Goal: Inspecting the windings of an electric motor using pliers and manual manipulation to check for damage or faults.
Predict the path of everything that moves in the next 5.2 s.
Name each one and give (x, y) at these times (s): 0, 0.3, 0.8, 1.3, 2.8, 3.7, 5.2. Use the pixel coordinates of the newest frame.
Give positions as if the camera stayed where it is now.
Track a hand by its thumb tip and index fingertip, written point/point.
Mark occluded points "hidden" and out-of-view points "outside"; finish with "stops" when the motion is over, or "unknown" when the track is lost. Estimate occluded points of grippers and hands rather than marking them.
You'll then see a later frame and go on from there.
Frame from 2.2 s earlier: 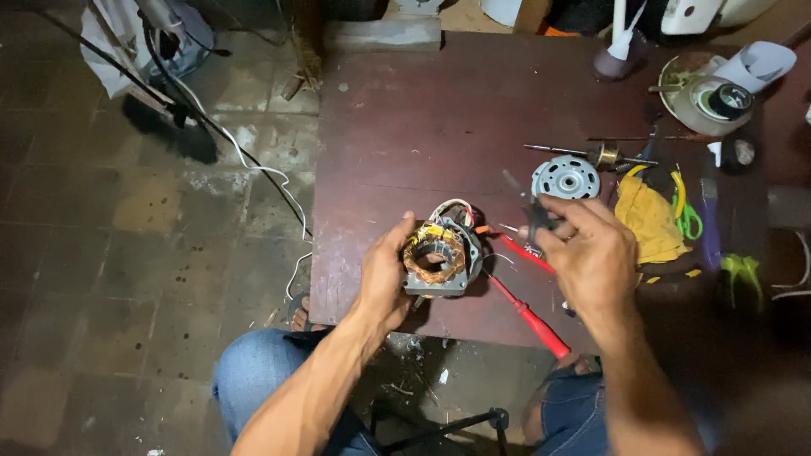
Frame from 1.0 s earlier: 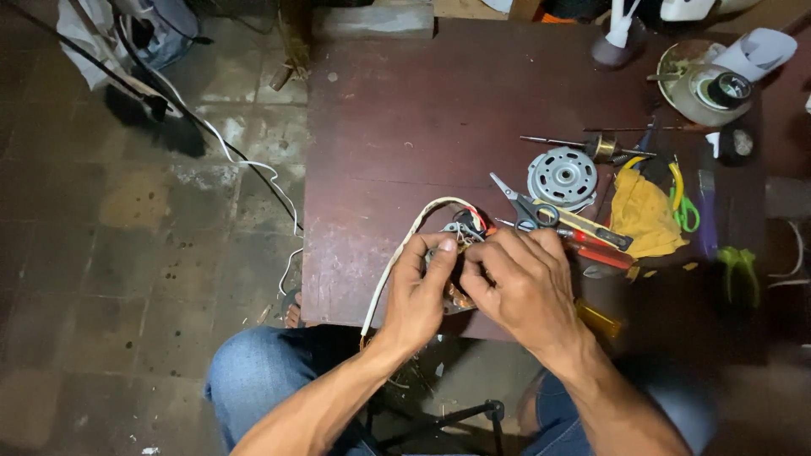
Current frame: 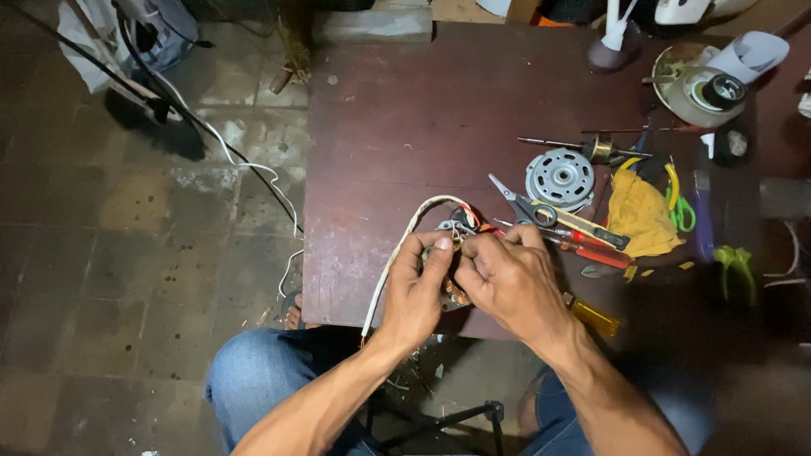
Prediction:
motor stator with copper windings: (455, 276) (458, 278) (460, 295) (457, 294) (441, 269) (446, 276) (430, 281)
gray motor housing with white cable: (456, 228) (460, 235) (475, 268) (474, 267) (442, 231) stops
left hand: (444, 241)/(452, 240) (438, 242)/(445, 239) (444, 256)/(443, 238) (441, 255)/(445, 241) (417, 238)/(430, 238) (425, 242)/(440, 244) (405, 254)/(422, 245)
right hand: (465, 258)/(467, 260) (471, 260)/(469, 257) (469, 243)/(462, 249) (495, 215)/(492, 219) (460, 257)/(456, 241) (451, 257)/(468, 247) (486, 243)/(496, 215)

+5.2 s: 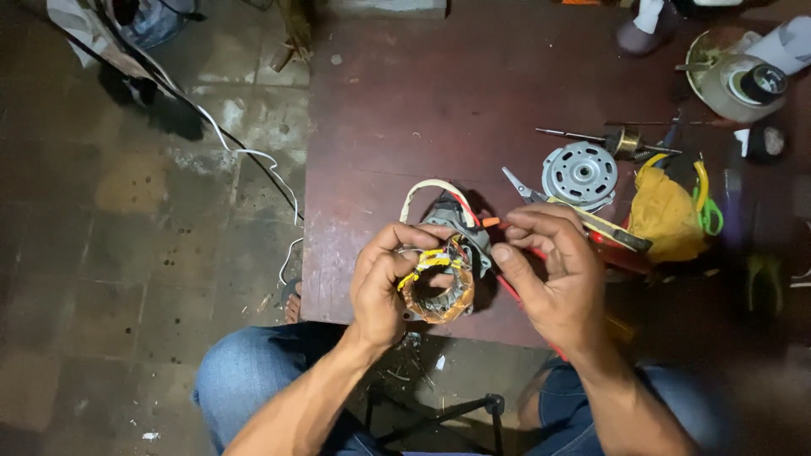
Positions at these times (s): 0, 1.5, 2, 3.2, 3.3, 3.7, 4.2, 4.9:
motor stator with copper windings: (437, 284) (481, 256) (485, 262) (461, 291) (460, 293) (450, 296) (443, 311) (443, 314)
gray motor housing with white cable: (456, 231) (428, 227) (429, 242) (412, 256) (413, 254) (421, 243) (435, 260) (438, 271)
left hand: (411, 255)/(430, 245) (444, 281)/(446, 235) (436, 287)/(408, 234) (390, 259)/(385, 244) (391, 257)/(386, 242) (392, 246)/(398, 225) (406, 263)/(411, 228) (424, 321)/(421, 298)
right hand: (500, 246)/(512, 216) (476, 303)/(485, 214) (487, 319)/(489, 223) (458, 335)/(448, 263) (452, 345)/(454, 263) (427, 333)/(461, 260) (462, 360)/(471, 281) (463, 333)/(453, 310)

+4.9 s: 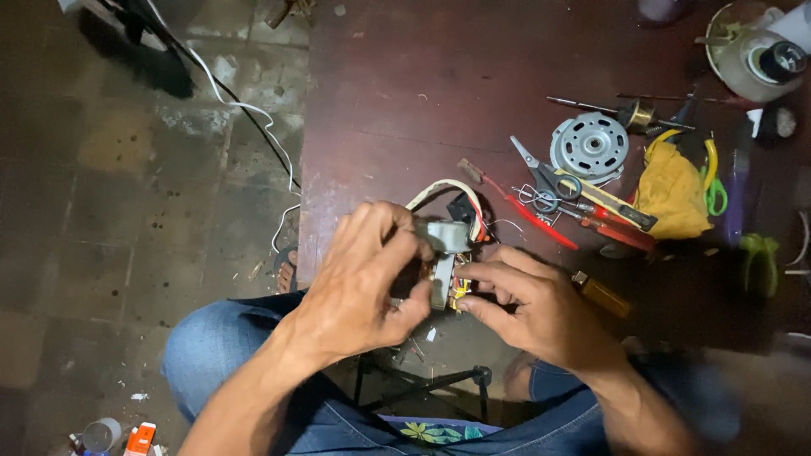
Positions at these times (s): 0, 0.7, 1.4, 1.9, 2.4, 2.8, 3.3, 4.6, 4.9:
left hand: (425, 288)/(423, 264) (427, 280)/(419, 263) (426, 280)/(423, 259) (425, 281)/(425, 257) (422, 281)/(425, 260) (431, 272)/(415, 265) (457, 300)/(417, 272) (427, 318)/(422, 273) (422, 318)/(423, 270)
right hand: (464, 301)/(455, 277) (469, 291)/(467, 295) (472, 286)/(471, 299) (471, 292)/(466, 296) (476, 298)/(471, 293) (490, 273)/(478, 264) (483, 266)/(472, 268) (468, 303)/(465, 304) (483, 304)/(486, 317)

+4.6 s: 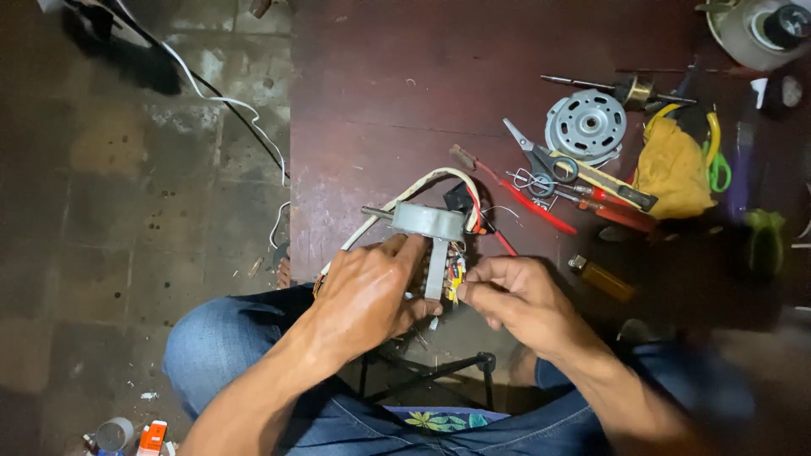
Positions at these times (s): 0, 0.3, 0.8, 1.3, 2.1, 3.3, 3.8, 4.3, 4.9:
left hand: (422, 310)/(416, 264) (417, 310)/(416, 260) (420, 310)/(417, 259) (423, 306)/(417, 254) (421, 309)/(417, 248) (424, 307)/(418, 251) (426, 305)/(417, 244) (424, 307)/(417, 254) (423, 312)/(417, 256)
right hand: (464, 292)/(461, 294) (479, 293)/(483, 306) (459, 300)/(454, 292) (472, 300)/(461, 296) (489, 309)/(498, 312) (467, 286)/(460, 282) (469, 288)/(465, 257) (468, 283)/(476, 254) (462, 286)/(479, 259)

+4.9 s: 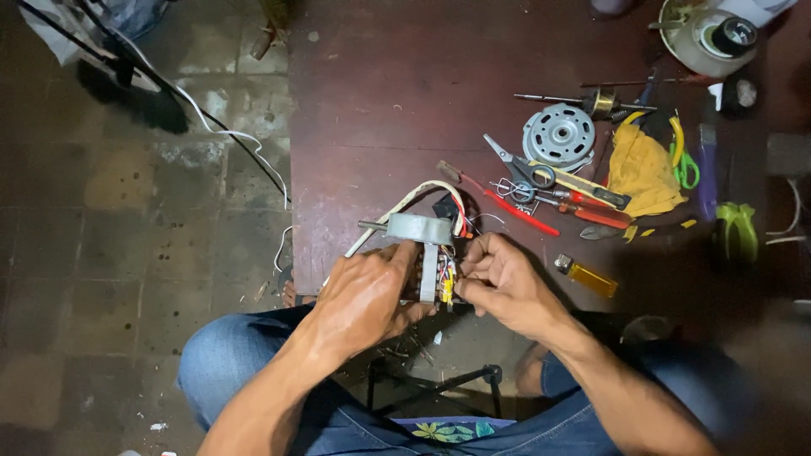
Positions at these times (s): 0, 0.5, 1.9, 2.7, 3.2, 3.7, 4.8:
motor stator with copper windings: (431, 272) (432, 271) (416, 258) (420, 258) (422, 257) (424, 255) (422, 247)
gray motor housing with white cable: (419, 228) (421, 224) (413, 210) (414, 210) (416, 208) (412, 207) (411, 199)
left hand: (418, 313)/(410, 262) (439, 308)/(415, 240) (424, 314)/(419, 214) (446, 314)/(419, 225) (450, 314)/(419, 227) (459, 308)/(418, 222) (465, 306)/(422, 216)
right hand: (454, 289)/(468, 263) (456, 284)/(465, 265) (445, 274)/(463, 245) (448, 274)/(473, 251) (449, 276)/(479, 256) (463, 263)/(480, 248) (457, 265)/(455, 267)

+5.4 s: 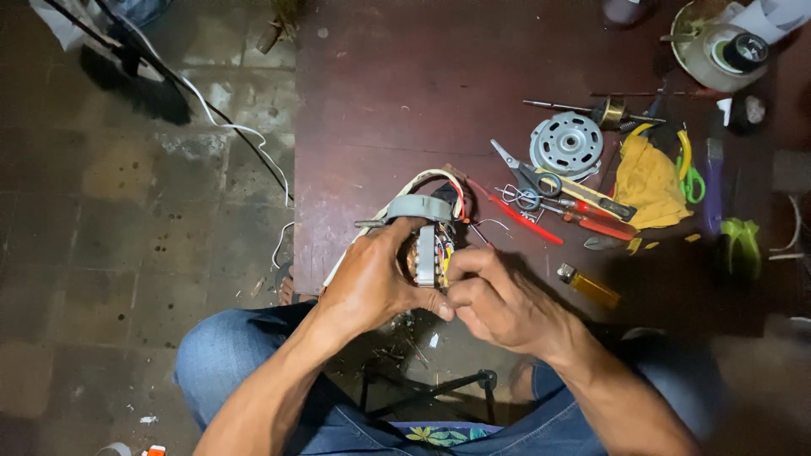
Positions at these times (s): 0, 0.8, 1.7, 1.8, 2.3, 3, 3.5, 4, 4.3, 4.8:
right hand: (463, 285)/(457, 302) (453, 275)/(451, 276) (472, 274)/(470, 276) (478, 272)/(475, 275) (472, 262)/(467, 255) (461, 267)/(461, 254) (457, 270)/(441, 260) (456, 287)/(431, 279) (448, 296)/(430, 289) (471, 280)/(474, 279)

